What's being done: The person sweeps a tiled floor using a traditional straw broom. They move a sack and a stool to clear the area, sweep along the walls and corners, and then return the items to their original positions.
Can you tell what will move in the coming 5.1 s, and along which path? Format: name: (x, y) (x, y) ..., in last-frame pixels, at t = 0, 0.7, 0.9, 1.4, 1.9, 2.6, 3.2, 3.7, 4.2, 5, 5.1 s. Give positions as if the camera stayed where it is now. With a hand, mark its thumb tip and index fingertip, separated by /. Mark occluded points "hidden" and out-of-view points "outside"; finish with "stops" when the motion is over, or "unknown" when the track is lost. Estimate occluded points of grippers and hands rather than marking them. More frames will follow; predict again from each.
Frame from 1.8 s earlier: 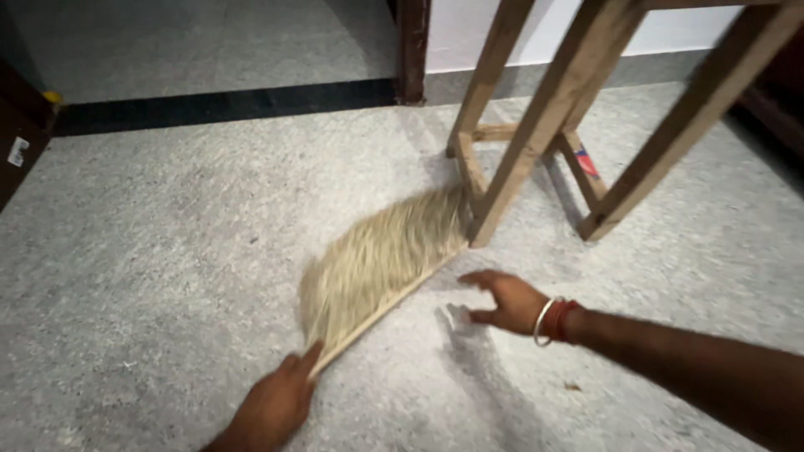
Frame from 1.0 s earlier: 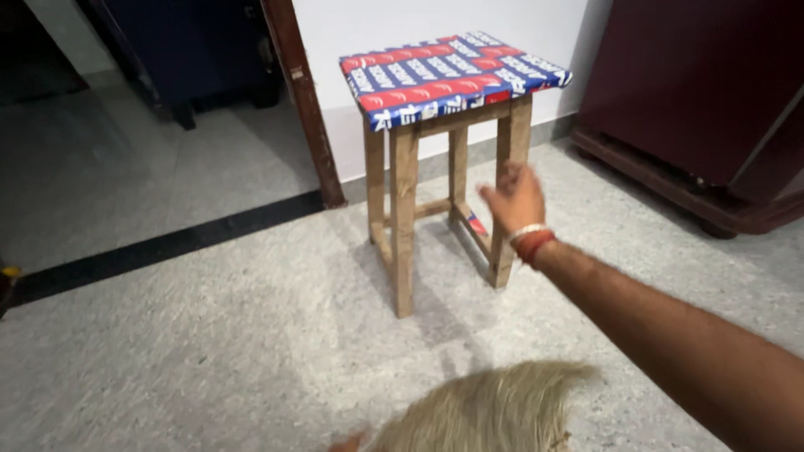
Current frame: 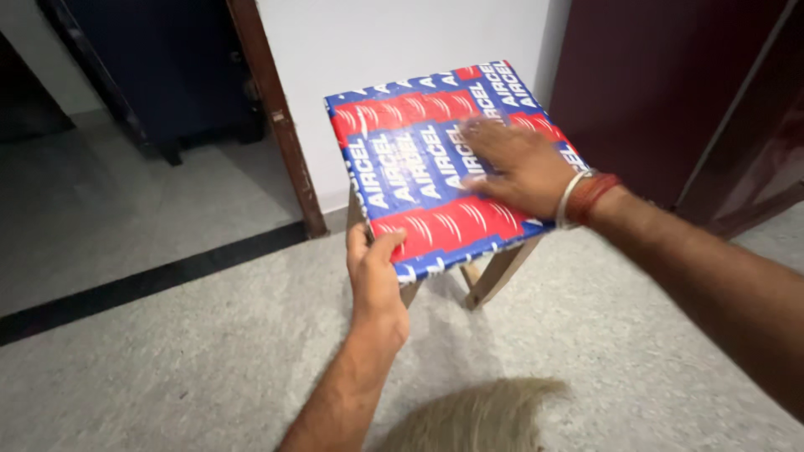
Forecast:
straw hand broom: (471, 423) (471, 423) (471, 423) (471, 423) (471, 423) (471, 423) (471, 423) (471, 423) (471, 423) (449, 324) (437, 334)
wooden stool with red and blue top: (446, 213) (444, 203) (461, 193) (340, 199) (187, 292) (15, 428) outside outside stops
left hand: (392, 221)/(383, 201) (377, 166)/(372, 175) (418, 170)/(363, 147) (274, 191)/(225, 186) (82, 289)/outside outside outside (151, 362)/(160, 330) outside outside/(400, 397) (401, 443)/(391, 390)
right hand: (453, 190)/(446, 135) (524, 121)/(556, 104) (539, 123)/(576, 142) (402, 103)/(430, 109) (224, 172)/(267, 156) (83, 267)/(131, 243) outside (113, 443)/(112, 416) (474, 450)/(423, 404) (444, 402)/(404, 341) (442, 384)/(400, 331)

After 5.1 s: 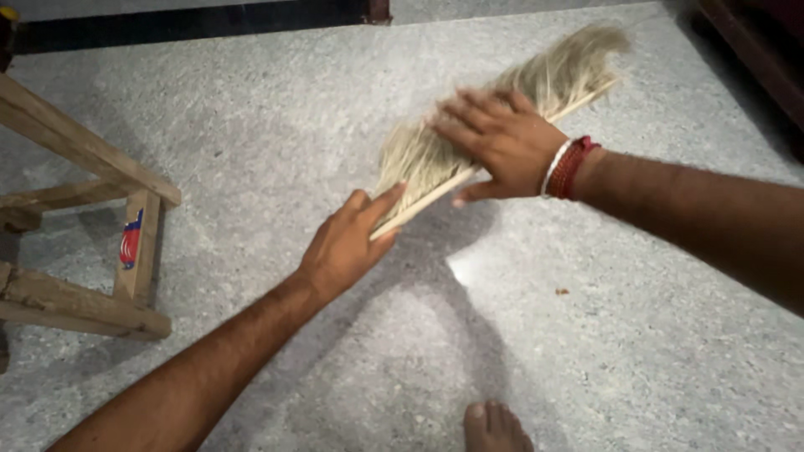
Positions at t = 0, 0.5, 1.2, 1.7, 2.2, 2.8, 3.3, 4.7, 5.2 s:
straw hand broom: (477, 138) (260, 145) (319, 118) (381, 153) (401, 95) (447, 81) (444, 93) (439, 80) (435, 78)
left hand: (391, 235)/(400, 184) (277, 239)/(251, 208) (322, 217)/(300, 182) (375, 234)/(364, 200) (408, 197)/(380, 158) (476, 190)/(428, 133) (485, 195)/(438, 139) (484, 204)/(439, 144) (483, 208)/(439, 146)
right hand: (456, 201)/(435, 126) (460, 184)/(439, 120) (426, 125)/(401, 71) (461, 199)/(433, 159) (470, 185)/(462, 156) (448, 172)/(461, 180) (455, 176)/(471, 183) (449, 186)/(466, 176) (448, 186)/(468, 175)

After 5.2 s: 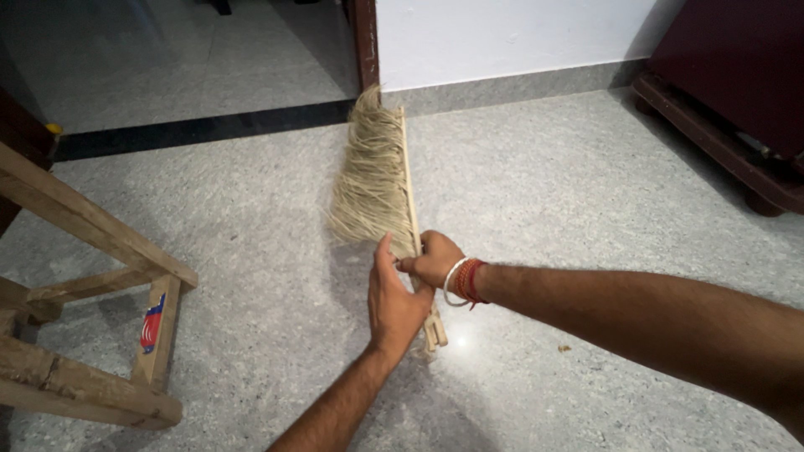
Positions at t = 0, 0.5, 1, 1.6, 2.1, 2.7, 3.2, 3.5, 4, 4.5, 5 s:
straw hand broom: (374, 186) (376, 183) (373, 183) (329, 163) (292, 242) (347, 204) (401, 214) (340, 197) (309, 220) (214, 190) (238, 159)
left hand: (430, 279)/(386, 234) (430, 279)/(390, 235) (425, 279)/(387, 234) (358, 260)/(324, 224) (302, 279)/(278, 262) (312, 288)/(286, 268) (324, 297)/(289, 271) (327, 297)/(296, 272) (336, 299)/(300, 275) (307, 280)/(283, 254) (309, 294)/(288, 262)
right hand: (399, 265)/(415, 254) (399, 265)/(418, 256) (398, 261)/(417, 257) (357, 224)/(364, 220) (344, 293)/(345, 286) (375, 281)/(384, 261) (425, 278)/(429, 264) (369, 272)/(371, 253) (367, 265)/(371, 265) (271, 249)/(264, 236) (277, 215)/(275, 208)

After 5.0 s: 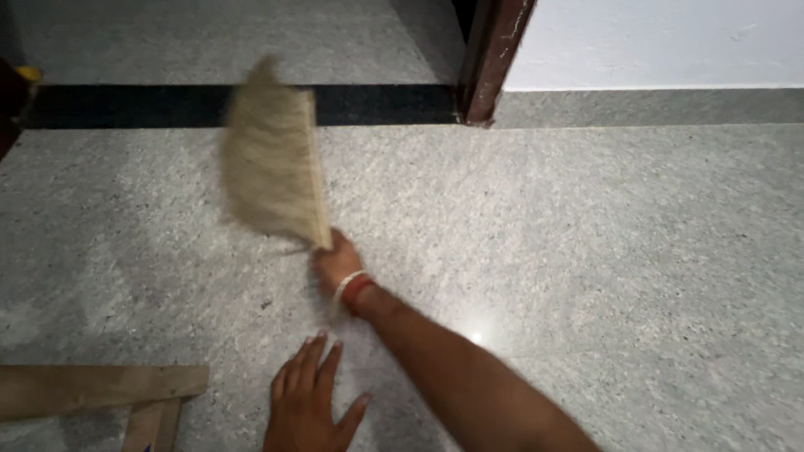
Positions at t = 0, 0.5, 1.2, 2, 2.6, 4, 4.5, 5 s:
straw hand broom: (276, 163) (493, 280) (504, 254) (510, 316) (392, 418) (466, 262) (507, 227) (630, 242)
left hand: (361, 399)/(334, 340) (368, 398)/(342, 345) (349, 421)/(326, 366) outside/(449, 402) outside (455, 380)/(434, 324) (463, 349)/(441, 289) (561, 329)/(558, 286)
right hand: (321, 251)/(319, 235) (468, 397)/(472, 375) (508, 375)/(507, 363) outside outside outside/(662, 442) outside/(678, 438) outside/(682, 442)

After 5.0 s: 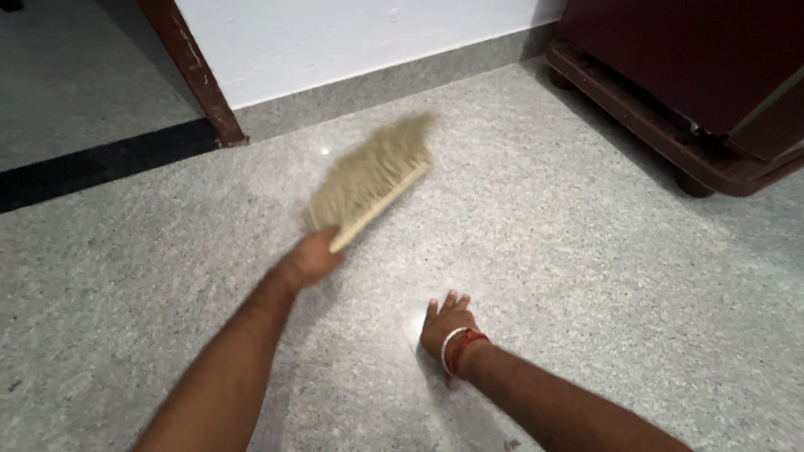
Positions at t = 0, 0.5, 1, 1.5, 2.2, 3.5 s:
straw hand broom: (367, 180) (313, 207) (435, 225) (238, 267) (247, 299) (282, 403)
left hand: (339, 254)/(338, 227) (283, 288)/(271, 248) (372, 306)/(373, 266) (244, 362)/(223, 325) (272, 424)/(231, 382) outside
right hand: (464, 389)/(435, 298) (467, 392)/(438, 300) (463, 389)/(438, 298) (456, 385)/(430, 298) (378, 375)/(379, 350) outside/(307, 418)

